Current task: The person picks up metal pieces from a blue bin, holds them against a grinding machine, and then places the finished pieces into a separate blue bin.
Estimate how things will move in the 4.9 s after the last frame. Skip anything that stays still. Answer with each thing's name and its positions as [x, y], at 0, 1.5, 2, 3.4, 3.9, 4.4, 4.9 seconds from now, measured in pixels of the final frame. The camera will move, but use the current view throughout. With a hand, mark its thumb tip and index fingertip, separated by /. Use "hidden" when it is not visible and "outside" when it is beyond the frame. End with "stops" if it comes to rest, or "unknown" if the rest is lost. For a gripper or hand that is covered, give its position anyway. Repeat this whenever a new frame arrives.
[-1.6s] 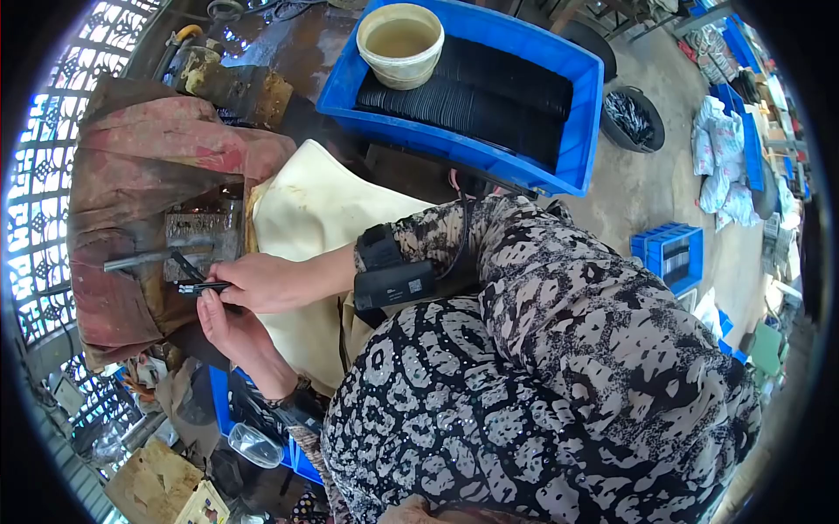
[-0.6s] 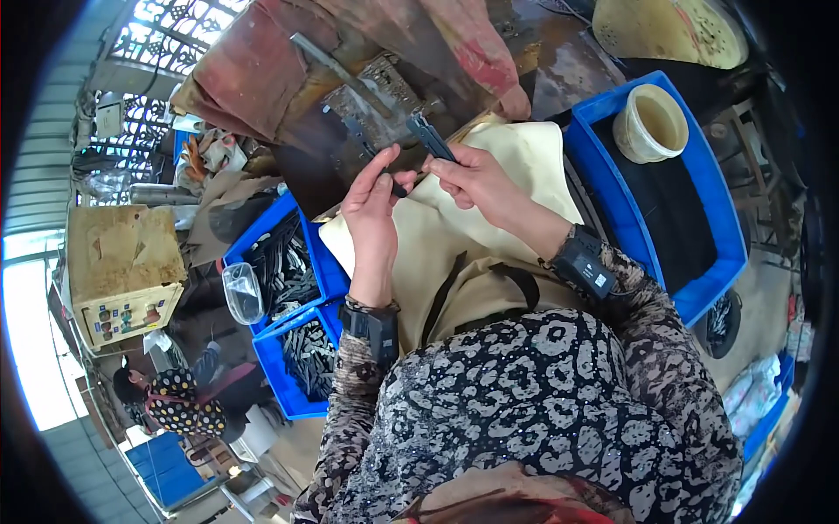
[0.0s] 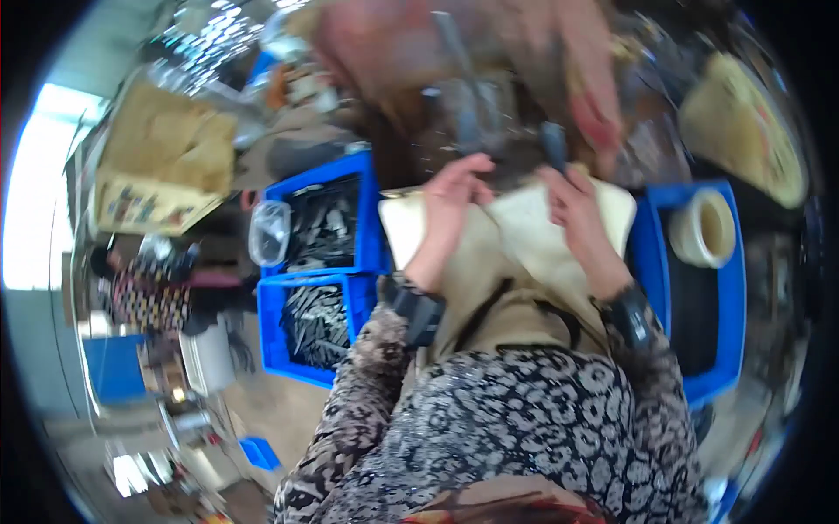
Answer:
bunch of dark metal blades: [556, 147] [466, 9] stops
metal grinding jig with lever handle: [475, 107] [507, 110] [507, 109] [512, 114] [511, 114] [502, 118] [503, 120]
left hand: [474, 177]/[484, 163] [469, 164]/[471, 167] [468, 162]/[469, 163] [470, 166]/[471, 168] stops
right hand: [548, 174]/[544, 177] [464, 16]/[476, 7] [465, 18]/[483, 16] [466, 17]/[483, 15] [469, 17]/[485, 15] [467, 22]/[483, 21] [465, 21]/[482, 21]

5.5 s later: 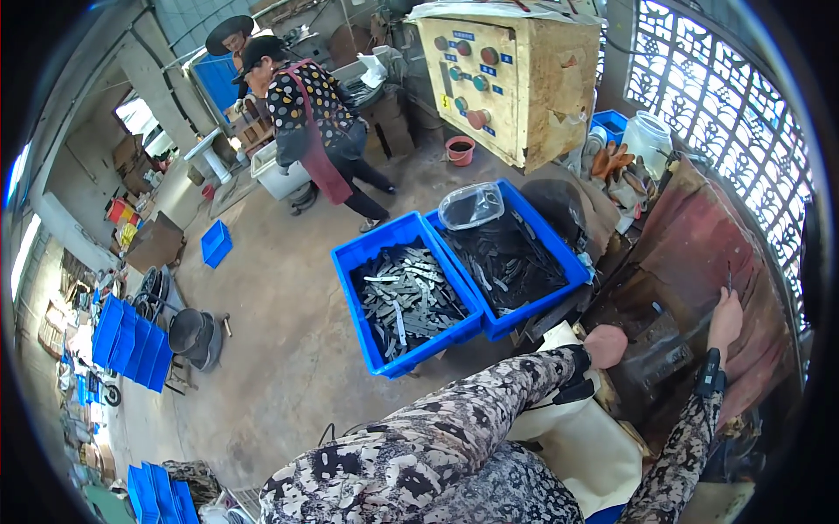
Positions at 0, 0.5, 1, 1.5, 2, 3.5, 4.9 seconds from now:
bunch of dark metal blades: [729, 280] [729, 279] [729, 299] [613, 426] [598, 444] [659, 406] [654, 411]
metal grinding jig with lever handle: [659, 351] [659, 349] [660, 354] [661, 385] [648, 397] [638, 396] [634, 371]
left hand: [617, 350]/[612, 353] [615, 354]/[613, 353] [616, 349]/[621, 346] [632, 334]/[640, 333] [618, 346]/[614, 343] [619, 360]/[641, 350] [589, 325]/[608, 319]
right hand: [726, 288]/[729, 296] [726, 288]/[730, 296] [725, 308]/[728, 314] [612, 439]/[626, 426] [593, 446]/[602, 435] [652, 410]/[653, 400] [650, 407]/[667, 396]

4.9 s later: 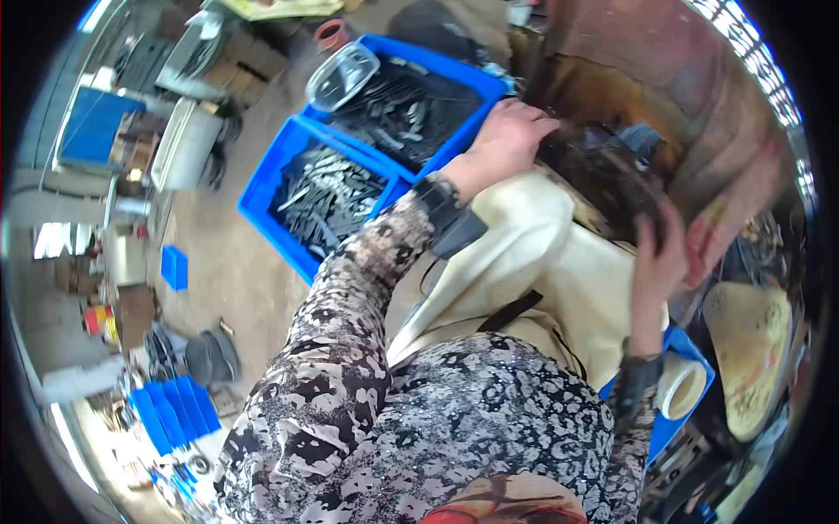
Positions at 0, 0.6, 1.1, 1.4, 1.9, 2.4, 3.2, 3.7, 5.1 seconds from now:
bunch of dark metal blades: [654, 223] [706, 60] [690, 110] [684, 199] [682, 259] [689, 298] [674, 302] [688, 361] [594, 425]
metal grinding jig with lever handle: [610, 177] [641, 135] [633, 141] [617, 139] stops
flat dark metal blade: hidden hidden hidden [319, 178] [526, 107] [610, 132] [591, 141] stops
left hand: [529, 142]/[550, 127] [317, 212]/[323, 198] [336, 209]/[331, 206] [330, 195]/[329, 191] [516, 124]/[523, 111] [591, 140]/[606, 135] [578, 149]/[580, 147] stops
right hand: [646, 218]/[663, 201] [694, 68]/[700, 67] [678, 116]/[677, 136] [680, 206]/[672, 187] [672, 261]/[668, 266] [676, 297]/[674, 297] [660, 324]/[658, 321] [681, 363]/[683, 365] [587, 424]/[581, 425]

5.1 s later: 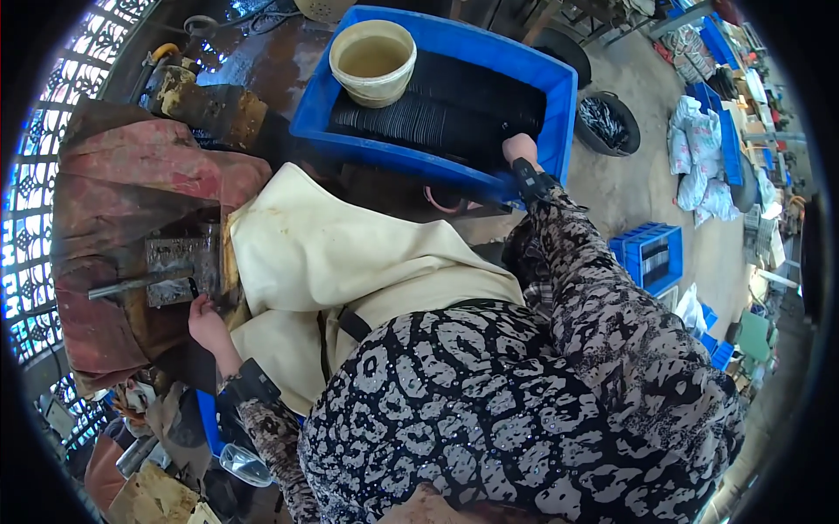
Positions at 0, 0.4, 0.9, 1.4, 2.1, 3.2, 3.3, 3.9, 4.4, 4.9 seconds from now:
bunch of dark metal blades: [507, 132] [497, 146] [503, 152] [500, 158] hidden hidden hidden hidden hidden hidden
metal grinding jig with lever handle: [178, 271] [178, 271] [178, 271] [178, 271] [178, 271] [170, 273] [171, 274] [176, 275] [174, 277] [182, 296]
flat dark metal blade: [194, 288] [193, 291] [193, 288] [197, 291] [205, 320] [174, 315] [179, 312] [178, 321] [180, 314] [170, 313]
left hand: [205, 306]/[205, 297] [204, 309]/[204, 299] [204, 306]/[204, 295] [206, 309]/[206, 299] [229, 291]/[232, 292] [201, 329]/[191, 315] [206, 329]/[195, 315] [203, 334]/[195, 322] [206, 330]/[197, 316] [189, 327]/[183, 319]
right hand: [507, 144]/[510, 150] [498, 140]/[503, 141] [501, 144]/[510, 153] [500, 155]/[502, 156] [415, 76]/[418, 83] [95, 285]/[93, 257] [94, 287]/[95, 260] [95, 287]/[99, 257] [97, 279]/[99, 254] [226, 333]/[211, 314]

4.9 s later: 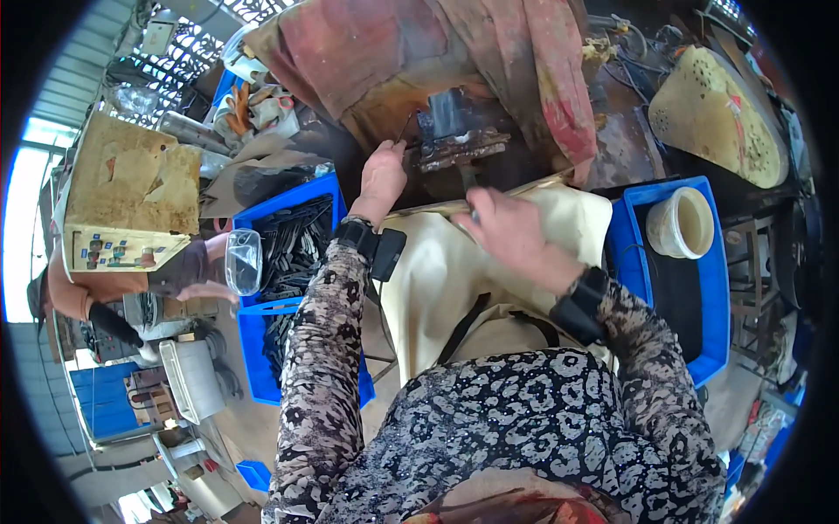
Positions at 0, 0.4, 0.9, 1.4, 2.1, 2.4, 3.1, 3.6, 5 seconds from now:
metal grinding jig with lever handle: [461, 152] [463, 166] [466, 162] [464, 165] [413, 183] [436, 134] [449, 112] [447, 128] [447, 128]
flat dark metal blade: hidden hidden [520, 118] [476, 257] [458, 171] [418, 30] [443, 13] [491, 128] [490, 152]
flat dark metal blade: [401, 132] [411, 142] [432, 143] [445, 151] hidden hidden hidden hidden hidden
left hand: [397, 159]/[402, 149] [412, 171]/[408, 173] [432, 167]/[442, 146] [417, 162]/[435, 150] [321, 181]/[326, 164] [272, 325]/[272, 319] [302, 353]/[304, 346] [319, 335]/[319, 329] [267, 277]/[269, 277]
right hand: [457, 218]/[473, 196] [471, 262]/[477, 233] [486, 132]/[479, 136] [471, 266]/[473, 246] [450, 174]/[446, 150] [402, 42]/[417, 24] [441, 32]/[444, 13] [490, 139]/[499, 129] [488, 157]/[494, 150]

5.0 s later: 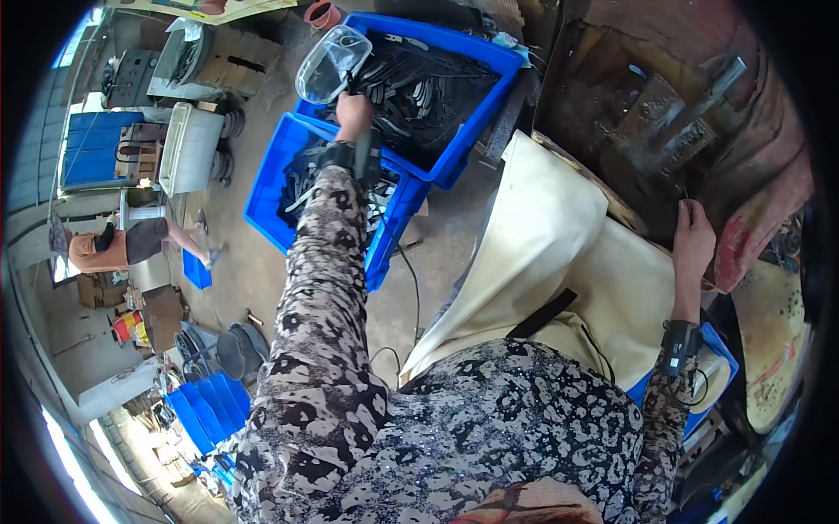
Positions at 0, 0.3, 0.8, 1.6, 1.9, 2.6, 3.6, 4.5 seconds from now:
flat dark metal blade: [687, 199] [684, 200] [679, 204] [672, 187] [669, 185] [679, 198] [759, 101] [719, 55]
flat gray metal blade: hidden hidden [372, 109] [449, 98] [575, 70] [644, 155] [613, 130] [613, 127]
left hand: [359, 95]/[360, 97] [387, 109]/[378, 115] [392, 117]/[378, 120] [445, 77]/[448, 79] [557, 84]/[559, 77] [632, 160]/[637, 162] [611, 141]/[606, 128] [602, 152]/[608, 131]
right hand: [684, 203]/[688, 199] [682, 205]/[686, 202] [679, 209]/[683, 207] [672, 209]/[672, 211] [668, 208]/[668, 208] [671, 212]/[671, 214] [755, 101]/[760, 108] [719, 64]/[730, 80]

